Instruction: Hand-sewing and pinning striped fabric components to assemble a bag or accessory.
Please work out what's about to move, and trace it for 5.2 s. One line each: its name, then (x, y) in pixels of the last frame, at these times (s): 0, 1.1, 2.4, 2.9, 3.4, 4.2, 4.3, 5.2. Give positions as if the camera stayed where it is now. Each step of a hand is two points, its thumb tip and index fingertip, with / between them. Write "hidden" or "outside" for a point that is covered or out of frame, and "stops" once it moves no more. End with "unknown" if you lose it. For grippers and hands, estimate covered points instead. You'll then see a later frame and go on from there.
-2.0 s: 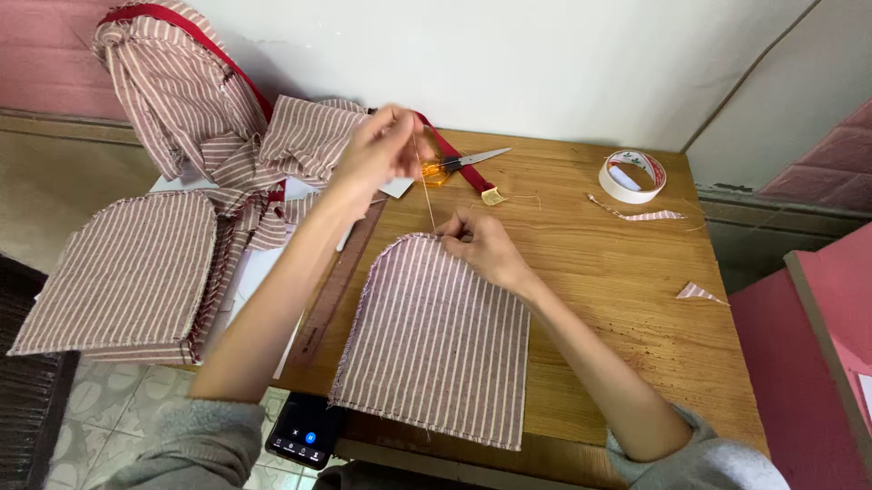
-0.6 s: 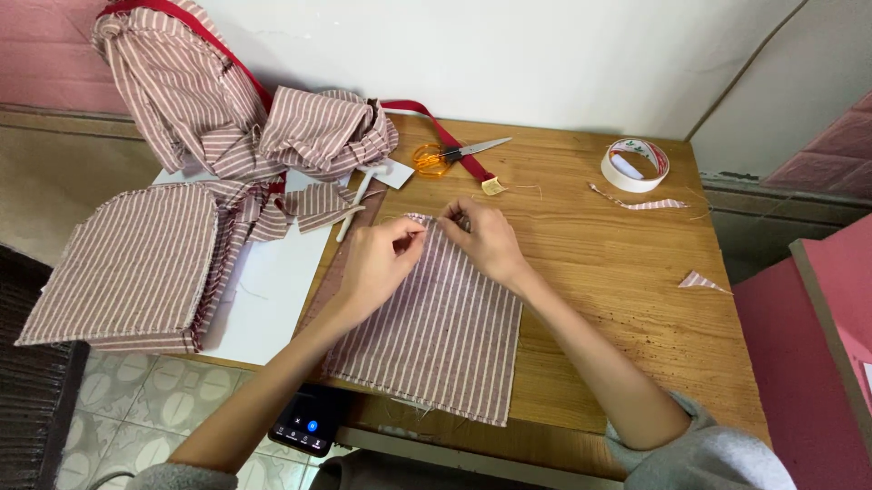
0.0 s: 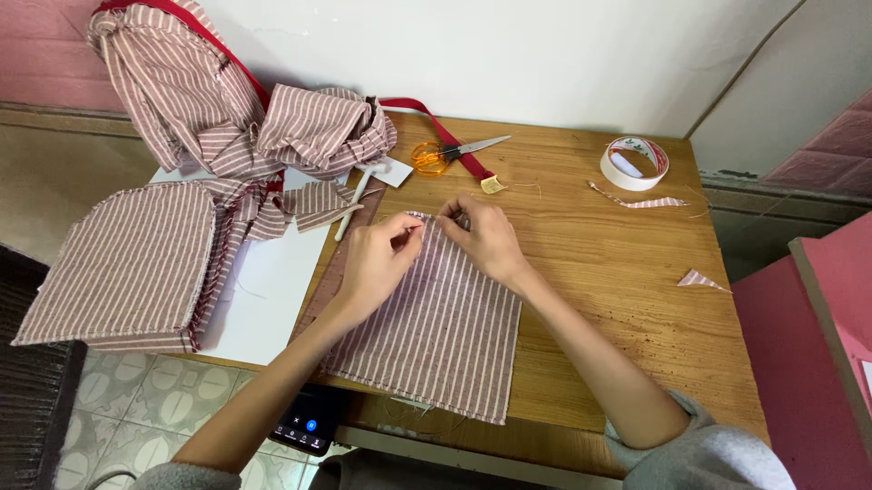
striped fabric panel with rounded top: (429, 323) (428, 324) (427, 332) (432, 323) (445, 328) (454, 345) (460, 344) (454, 336)
sewing needle with thread: (425, 226) (418, 212) hidden hidden hidden (430, 214) (410, 196) (439, 203)
left hand: (417, 235)/(425, 232) (418, 203)/(418, 209) (309, 7)/outside (626, 489)/(592, 472) outside (420, 199)/(441, 232) (406, 179)/(411, 187) (447, 248)/(431, 234)
right hand: (436, 223)/(438, 220) (434, 228)/(434, 221) (439, 238)/(442, 237) (442, 231)/(443, 237) (457, 237)/(460, 238) (451, 247)/(445, 237) (460, 244)/(455, 236) (451, 240)/(448, 232)

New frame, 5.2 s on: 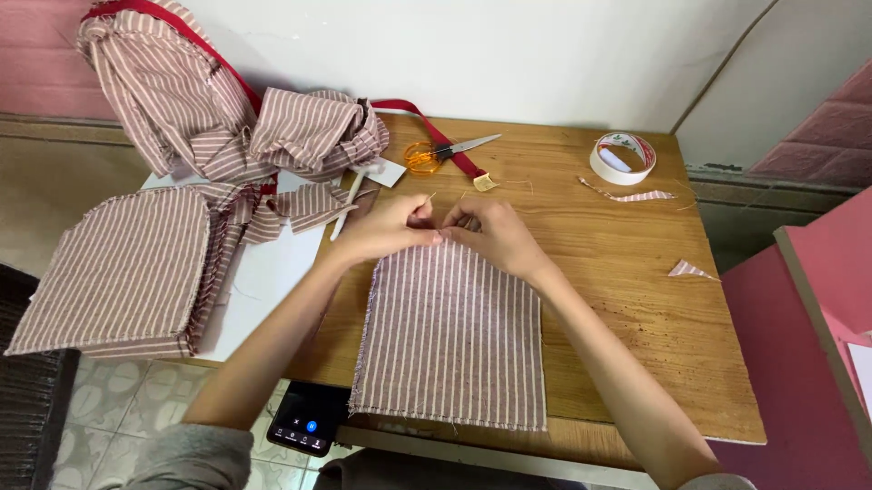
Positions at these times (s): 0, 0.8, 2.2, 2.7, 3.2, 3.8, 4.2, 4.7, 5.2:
striped fabric panel with rounded top: (450, 331) (447, 331) (450, 333) (448, 316) (447, 317) (441, 315) (434, 334) (432, 335) (429, 325)
sewing needle with thread: (431, 200) hidden (400, 176) (439, 220) (441, 221) (436, 206) (404, 171) (366, 80) (408, 163)
left hand: (440, 245)/(424, 232) (423, 238)/(396, 221) (398, 201)/(397, 213) (438, 239)/(438, 237) (435, 236)/(436, 233) (436, 220)/(434, 223) (403, 151)/(414, 163) (361, 59)/(379, 73) (276, 16)/(287, 2)

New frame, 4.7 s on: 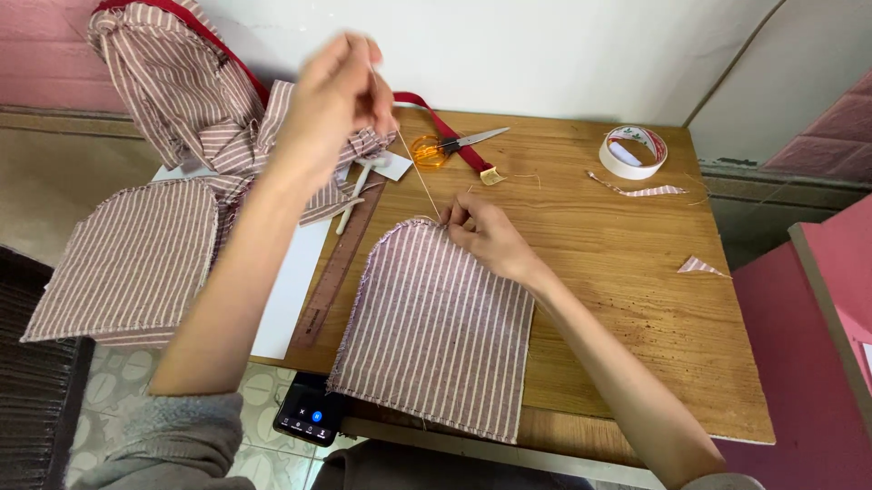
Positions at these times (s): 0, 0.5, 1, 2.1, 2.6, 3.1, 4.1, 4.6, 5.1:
sewing needle with thread: (372, 71) (414, 156) (443, 215) (440, 203) (399, 100) (415, 147) (438, 213) stops
left hand: (367, 50)/(385, 64) (280, 6)/outside (439, 230)/(442, 225) (440, 213)/(439, 206) (396, 91)/(409, 91) unknown
right hand: (453, 233)/(458, 234) (447, 226)/(449, 228) (451, 214)/(452, 208) (447, 222)/(449, 215) (449, 233)/(454, 231) (450, 226)/(452, 225) (448, 216)/(450, 211) stops

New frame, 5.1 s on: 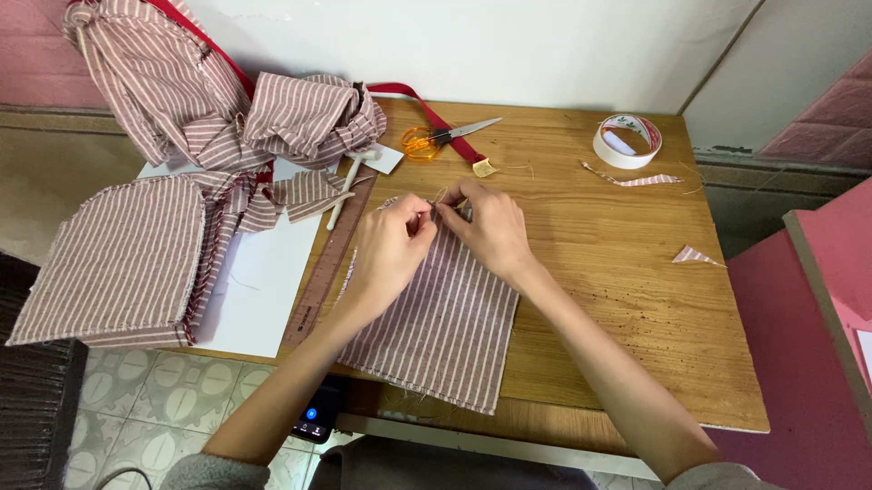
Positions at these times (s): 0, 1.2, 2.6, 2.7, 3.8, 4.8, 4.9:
striped fabric panel with rounded top: (429, 310) (422, 307) (423, 306) (422, 307) (449, 312) stops
sewing needle with thread: (433, 208) (417, 176) (424, 179) (420, 172) (424, 206) hidden hidden
left hand: (426, 222)/(431, 219) (416, 171)/(412, 187) (425, 165)/(432, 170) (422, 155)/(428, 163) (421, 201)/(430, 214) outside outside

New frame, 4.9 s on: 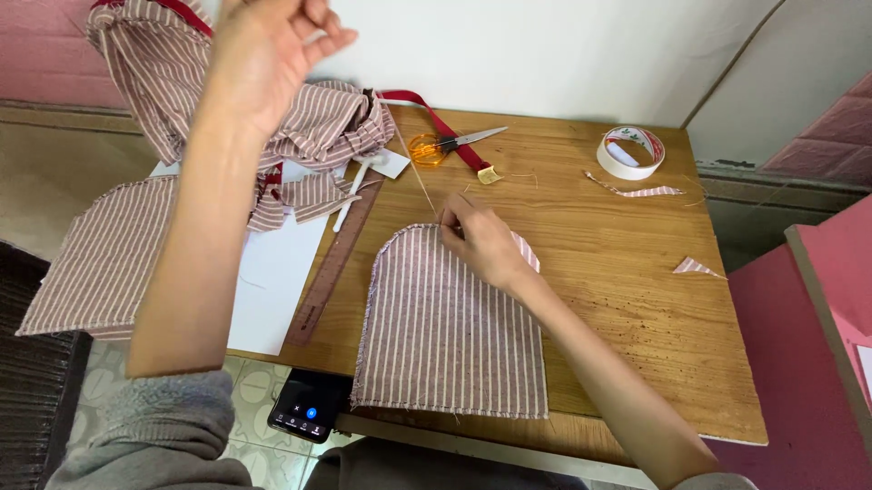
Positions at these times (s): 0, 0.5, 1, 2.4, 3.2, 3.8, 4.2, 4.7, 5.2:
left hand: outside (351, 85)/(357, 91) (431, 242)/(433, 247) (435, 250)/(437, 252) (432, 249)/(432, 251) (415, 212)/(436, 201) (438, 233)/(439, 229) stops
right hand: (447, 230)/(448, 226) (441, 222)/(440, 222) (449, 238)/(442, 230) (437, 248)/(437, 240) (440, 246)/(443, 242) (450, 233)/(451, 229) (458, 218)/(457, 214) (460, 216)/(458, 212) (449, 227)/(451, 221)

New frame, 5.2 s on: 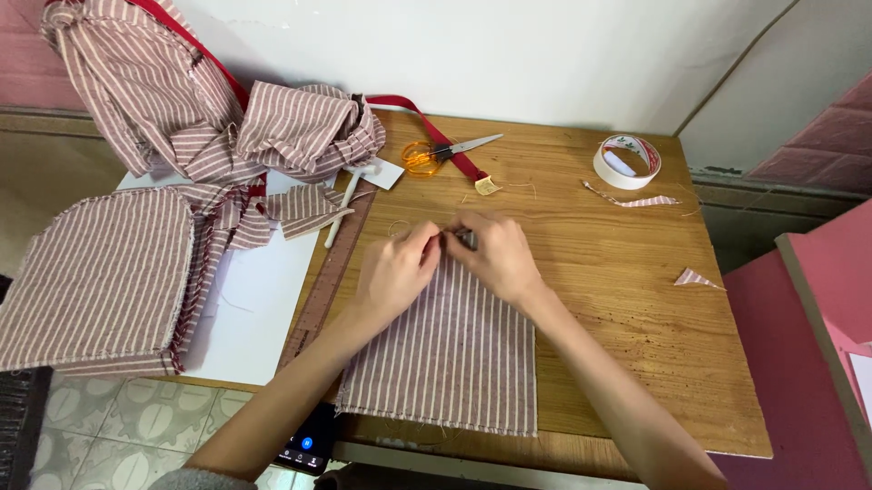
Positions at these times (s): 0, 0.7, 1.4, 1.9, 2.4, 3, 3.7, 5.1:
striped fabric panel with rounded top: (443, 336) (436, 358) (423, 349) (426, 332) (431, 334) (428, 333) (420, 349) (428, 348)
sewing needle with thread: (444, 233) (425, 183) outside (440, 219) (440, 230) (438, 225) (424, 158) (433, 243)
left hand: (438, 243)/(437, 240) (425, 168)/(432, 180) outside (431, 230)/(436, 227) (432, 246)/(438, 244) (434, 231)/(434, 225) (416, 141)/(424, 150) (434, 255)/(433, 259)
right hand: (446, 238)/(449, 232) (442, 255)/(443, 254) (445, 249)/(449, 252) (447, 236)/(450, 232) (448, 231)/(448, 228) (445, 237)/(445, 231) (442, 251)/(447, 244) (447, 253)/(444, 244)

